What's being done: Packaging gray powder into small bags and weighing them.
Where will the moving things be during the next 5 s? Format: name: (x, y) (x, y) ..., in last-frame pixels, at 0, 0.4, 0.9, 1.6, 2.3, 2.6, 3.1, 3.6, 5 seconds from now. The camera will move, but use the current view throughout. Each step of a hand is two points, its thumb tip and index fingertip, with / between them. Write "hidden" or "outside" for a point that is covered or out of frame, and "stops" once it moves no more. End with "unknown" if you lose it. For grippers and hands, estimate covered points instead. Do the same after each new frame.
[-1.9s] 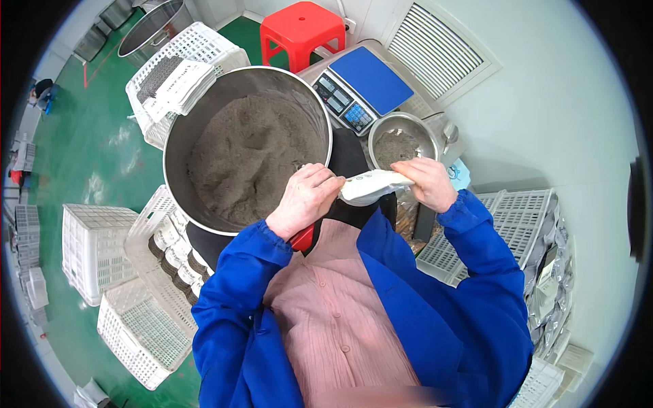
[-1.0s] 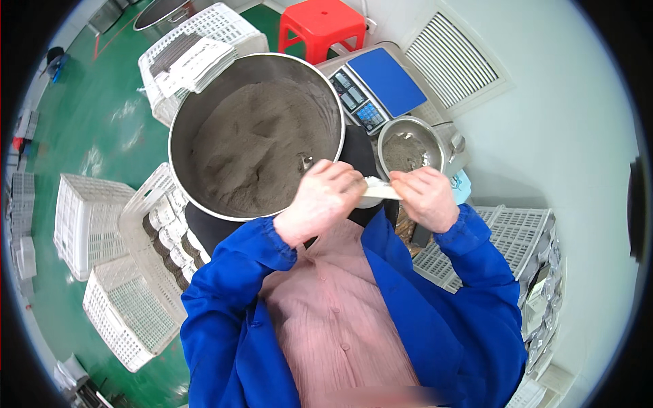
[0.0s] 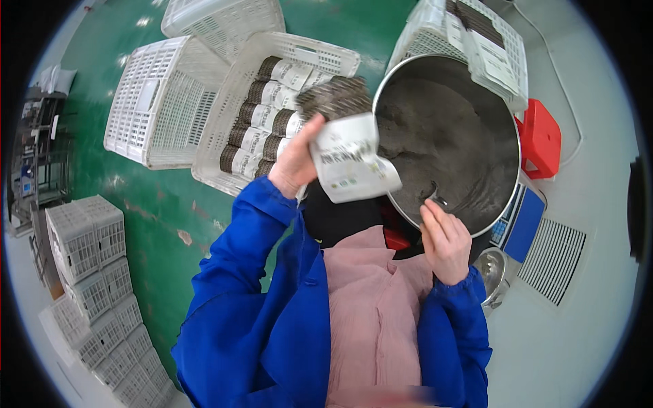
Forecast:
white and brown pouch: (345, 138) (289, 111) (306, 104) stops
white and brown pouch: (490, 51) (490, 51) (490, 51) (490, 51) (490, 51) (490, 51) (489, 52) (485, 56) (450, 200)
left hand: (318, 115)/(344, 115) (273, 96)/(284, 99) (299, 113)/(275, 107) (285, 102)/(284, 101) (285, 104)/(275, 103) (359, 78)/(355, 60) (497, 80)/(497, 59) (481, 45)/(485, 46) (445, 234)/(454, 215)
right hand: (426, 227)/(424, 211) (426, 216)/(422, 205) (421, 215)/(415, 215) (418, 222)/(412, 222) (419, 219)/(412, 221) (413, 218)/(408, 219) (431, 205)/(434, 200) unknown

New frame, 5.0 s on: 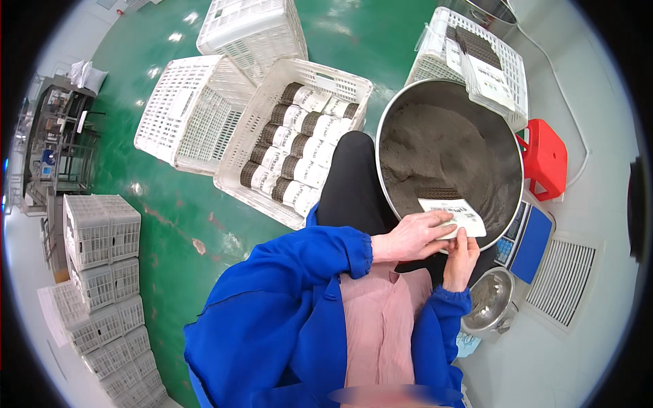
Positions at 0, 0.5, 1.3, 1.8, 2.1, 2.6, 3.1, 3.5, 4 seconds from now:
white and brown pouch: (449, 212) (458, 226) (474, 215) (461, 199) (467, 191) (479, 195) (457, 245) (448, 255) (445, 223)
left hand: (444, 244)/(453, 225) (439, 234)/(449, 224) (443, 221)/(453, 210) (445, 198)/(446, 207) (457, 208)/(449, 206) (459, 216)/(454, 212) (431, 290)/(428, 285) (450, 208)/(450, 199) (422, 173)/(424, 175)
right hand: (464, 228)/(457, 227) (443, 226)/(437, 233) (467, 226)/(477, 214) (443, 238)/(455, 221) (458, 232)/(461, 217) (467, 213)/(468, 198) (455, 252)/(456, 230) (457, 250)/(457, 230) (450, 279)/(452, 252)

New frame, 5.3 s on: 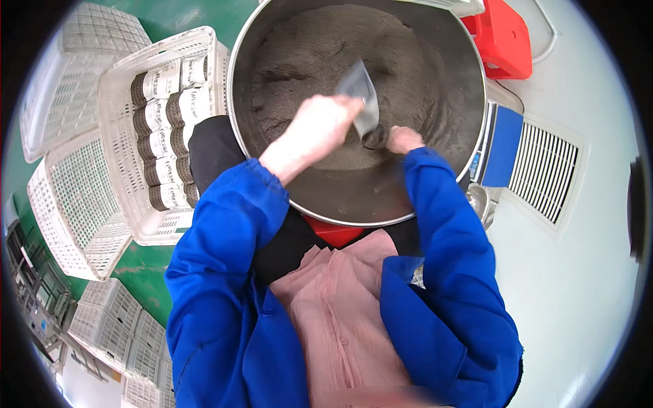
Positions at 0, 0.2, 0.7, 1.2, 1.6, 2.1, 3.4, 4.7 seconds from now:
white and brown pouch: (360, 99) (374, 139) (379, 150) (365, 144) (367, 129) (352, 156) (363, 119) (520, 158)
metal scoop: (375, 138) (403, 117) (338, 92) (402, 133) (417, 106) (317, 109) (388, 141) (388, 141)
left hand: (347, 115)/(352, 112) (353, 156)/(356, 153) (362, 166)/(358, 167) (357, 146)/(353, 147) (360, 160)/(355, 159) (367, 185)/(366, 183) (350, 144)/(348, 143) (334, 166)/(335, 157)
right hand: (393, 140)/(396, 139) (419, 117)/(425, 115) (360, 95)/(365, 94) (441, 140)/(445, 139) (455, 112)/(464, 116) (339, 107)/(340, 102) (423, 97)/(433, 88) (536, 184)/(537, 183)

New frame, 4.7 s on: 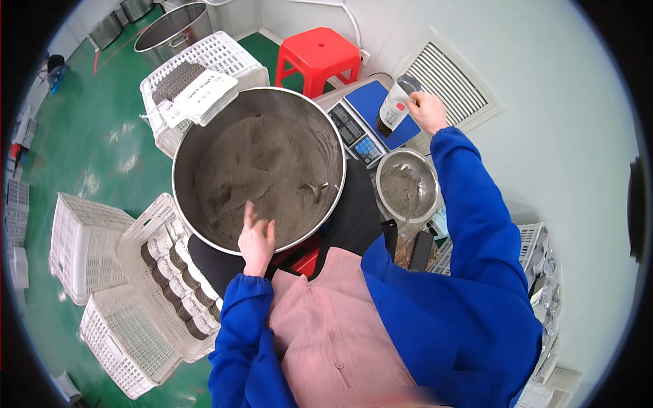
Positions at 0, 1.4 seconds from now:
right hand: (407, 101)/(411, 100) (419, 192)/(418, 189)

